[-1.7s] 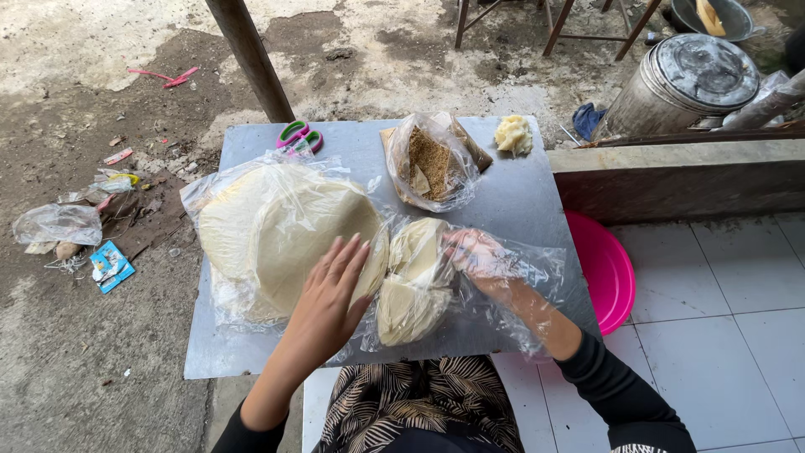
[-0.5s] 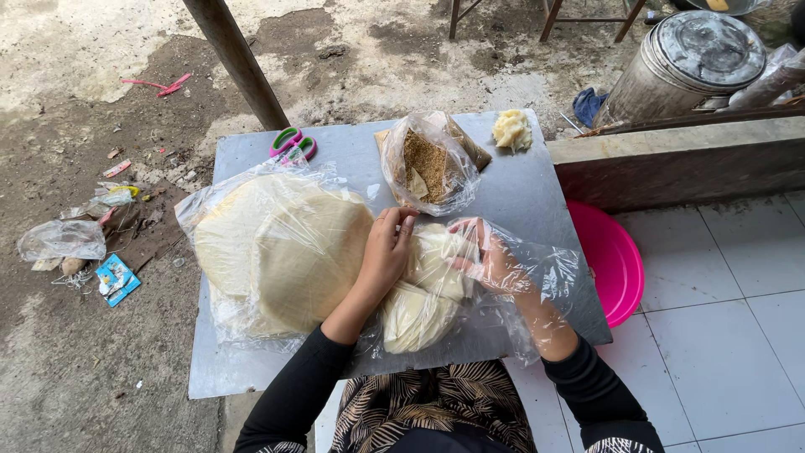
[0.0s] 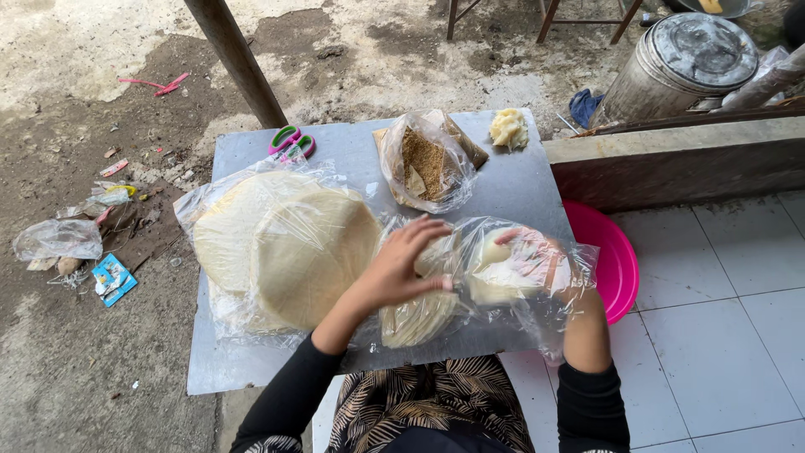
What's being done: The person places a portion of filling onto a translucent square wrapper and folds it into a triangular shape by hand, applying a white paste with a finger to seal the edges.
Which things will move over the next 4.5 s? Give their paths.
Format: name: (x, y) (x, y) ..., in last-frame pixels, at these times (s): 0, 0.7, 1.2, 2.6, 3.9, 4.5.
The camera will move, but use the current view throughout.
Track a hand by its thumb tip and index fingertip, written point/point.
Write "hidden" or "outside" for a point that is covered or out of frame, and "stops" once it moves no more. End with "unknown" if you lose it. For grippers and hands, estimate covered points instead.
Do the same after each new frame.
clear plastic bag of cut wrappers: (421, 296) (375, 243) (253, 245) (381, 339) (443, 294) (252, 236)
plastic-wrapped stack of round wrappers: (317, 258) (317, 258) (317, 258) (317, 258) (335, 279) (272, 295)
small stack of cut wrappers: (497, 273) (568, 276) (570, 280) (498, 288) stops
left hand: (455, 293)/(450, 230) (314, 229)/(335, 228) (283, 255)/(291, 247) (351, 349)/(335, 334) (304, 266)/(303, 256) (200, 270)/(194, 272)
right hand: (507, 265)/(501, 242) (592, 273)/(599, 252) (589, 277)/(598, 256) (398, 316)/(400, 312) (474, 321)/(477, 242) (289, 274)/(272, 269)

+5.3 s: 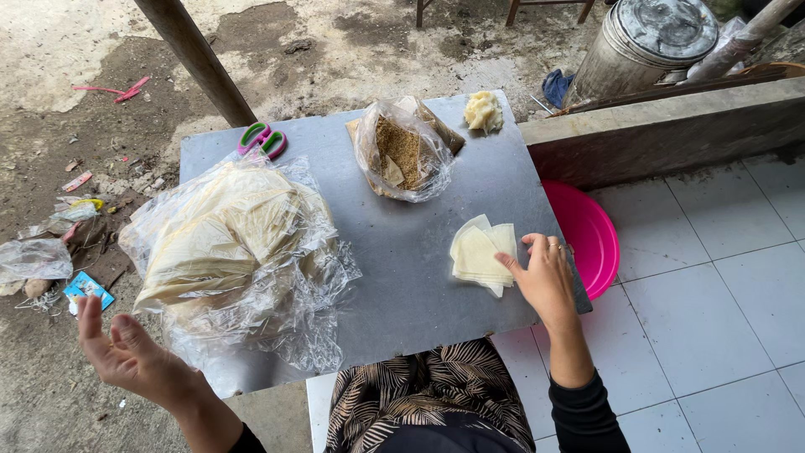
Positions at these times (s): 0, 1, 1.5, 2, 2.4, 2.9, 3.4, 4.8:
small stack of cut wrappers: (483, 254) (408, 262) (400, 257) (401, 267) (401, 247) (390, 243) stops
thin triangular wrapper: hidden hidden hidden (425, 235) (466, 227) (473, 219) (467, 220) (470, 226)
left hand: (123, 314)/(105, 301) (400, 271)/(371, 232) (367, 267)/(361, 231) (374, 265)/(363, 234) (440, 269)/(431, 234) (458, 231)/(443, 224) (456, 223)/(448, 219) (460, 221)/(450, 220)
right hand: (499, 254)/(528, 239) (459, 248)/(456, 219) (402, 304)/(405, 283) (458, 231)/(458, 229) (500, 237)/(502, 232) (498, 231)/(508, 224) (473, 219)/(477, 215) (472, 221)/(462, 221)

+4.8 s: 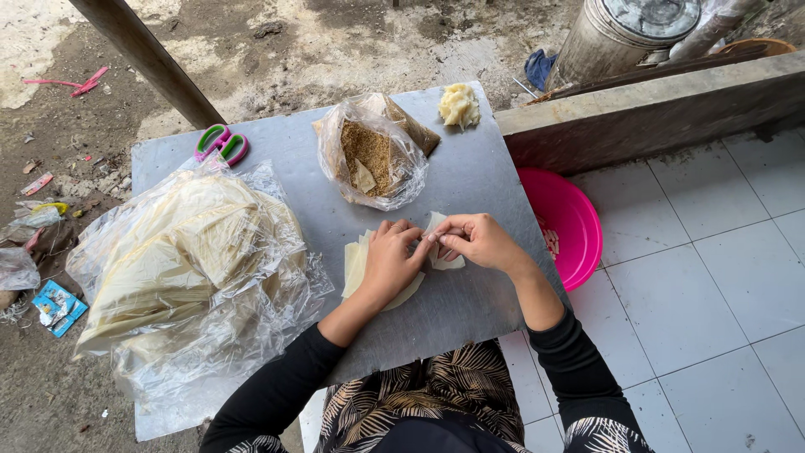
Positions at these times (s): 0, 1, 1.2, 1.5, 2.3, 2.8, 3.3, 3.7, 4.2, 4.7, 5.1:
small stack of cut wrappers: (358, 267) (382, 276) (381, 275) (340, 277) stops
thin triangular wrapper: (444, 243) (427, 240) (423, 234) (415, 213) (449, 247) stops
left hand: (432, 240)/(423, 237) (367, 252)/(367, 235) (355, 253)/(356, 231) (429, 262)/(403, 215) (425, 258)/(414, 250) (429, 258)/(418, 248) (429, 257)/(420, 248) (429, 257)/(421, 248) (430, 255)/(422, 248) (430, 255)/(422, 248) (432, 256)/(418, 243)
right hand: (445, 238)/(435, 237) (440, 234)/(448, 224) (439, 224)/(438, 218) (428, 199)/(420, 195) (465, 256)/(465, 234) (481, 145)/(469, 115) (480, 146)/(461, 130) (489, 144)/(473, 116) (486, 142)/(469, 117) (483, 145)/(460, 129) (480, 215)/(453, 214)

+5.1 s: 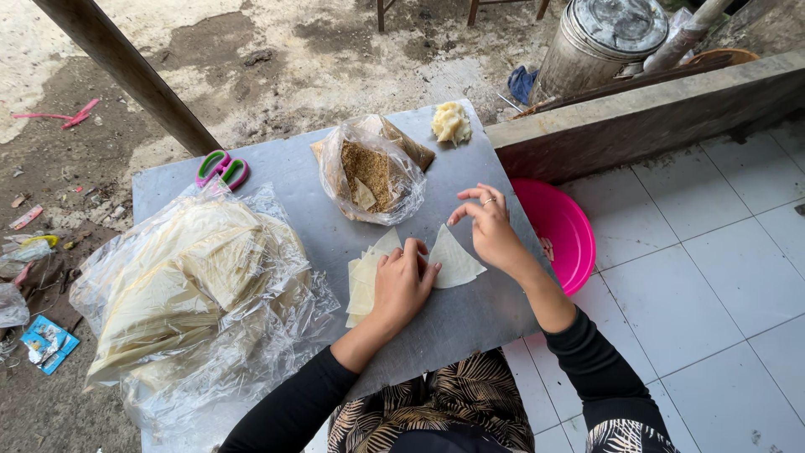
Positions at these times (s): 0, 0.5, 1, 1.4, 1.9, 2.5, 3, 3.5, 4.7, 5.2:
small pale flat scoop: (362, 194) (362, 194) (362, 194) (362, 194) (362, 194) (370, 195) (365, 177) (366, 187) (376, 169) (413, 186)
left hand: (439, 266)/(424, 254) (437, 268)/(423, 252) (436, 269)/(424, 254) (436, 270)/(425, 254) (436, 271)/(425, 255) (434, 274)/(424, 256) (397, 235)/(375, 224) (376, 226)/(358, 209) (368, 220)/(347, 203) (390, 240)/(366, 224)
right hand: (482, 224)/(455, 224) (467, 247)/(444, 234) (478, 242)/(451, 235) (474, 255)/(440, 238) (472, 257)/(457, 246) (366, 203)/(367, 193) (366, 179)/(362, 171) (367, 183)/(359, 181) (383, 173)/(371, 166) (420, 190)/(406, 187)

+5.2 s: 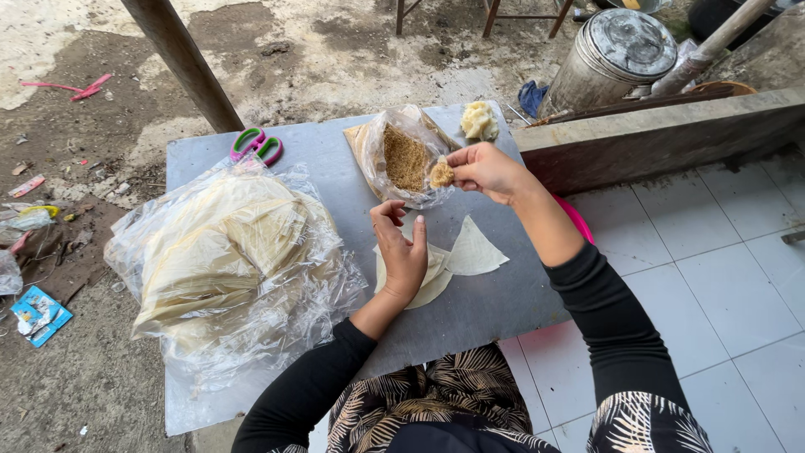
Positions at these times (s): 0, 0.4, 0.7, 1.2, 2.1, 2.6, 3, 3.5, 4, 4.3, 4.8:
small pale flat scoop: (440, 174) (485, 241) (478, 248) (494, 243) (397, 172) stops
left hand: (422, 219)/(401, 202) (455, 243)/(448, 223) (459, 257)/(448, 244) (459, 258)/(447, 249) (459, 260)/(449, 250) (463, 261)/(459, 254) (469, 281)/(464, 256) (464, 267)/(466, 262) (459, 265)/(469, 259) (466, 266)/(468, 259) (460, 262)/(460, 256)
right hand: (450, 176)/(437, 172) (490, 239)/(478, 236) (487, 243)/(482, 235) (495, 239)/(490, 229) (414, 162)/(397, 147) (497, 253)/(508, 248) (490, 256)/(499, 239) (493, 262)/(485, 249) (494, 260)/(488, 249) (494, 265)/(481, 251) (475, 277)/(478, 254)

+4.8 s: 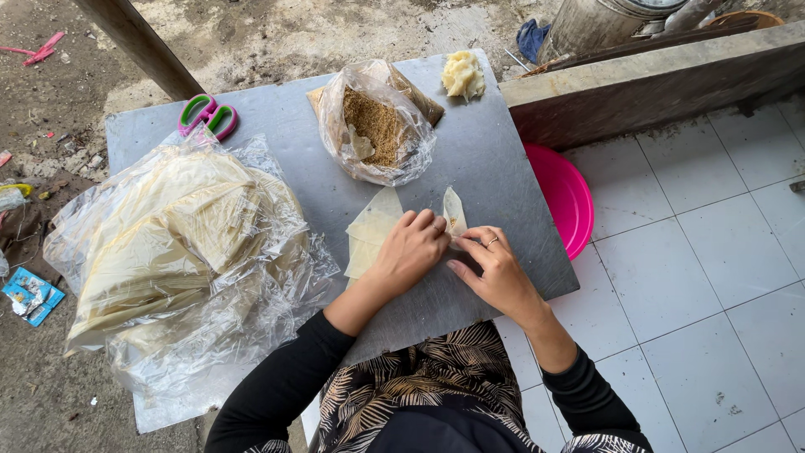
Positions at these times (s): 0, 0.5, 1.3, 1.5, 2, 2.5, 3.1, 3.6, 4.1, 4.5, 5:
small stack of cut wrappers: (370, 233) (370, 233) (370, 233) (370, 233) (370, 233) (370, 233) (370, 233) (370, 233) (370, 233) (399, 253) (393, 263)
thin triangular wrapper: (454, 220) (453, 217) (452, 210) (455, 212) (453, 211) (453, 208) (449, 207) (444, 194) (477, 185) hidden hidden
left hand: (438, 248)/(438, 241) (455, 239)/(439, 233) (447, 229)/(441, 226) (449, 226)/(439, 226) (449, 222)/(441, 220) (447, 223)/(441, 218) (427, 200)/(428, 188) (415, 204)/(414, 200) (382, 219)/(362, 205) (395, 206)/(384, 193) (441, 217)/(434, 198)
right hand: (453, 265)/(456, 241) (458, 228)/(471, 215) (460, 224)/(457, 219) (460, 223)/(469, 213) (460, 221)/(464, 214) (461, 220)/(463, 212) (473, 229)/(458, 206) (472, 196)/(449, 161) (477, 188)/(488, 162) (577, 188)/(593, 164) (481, 215)/(488, 177)

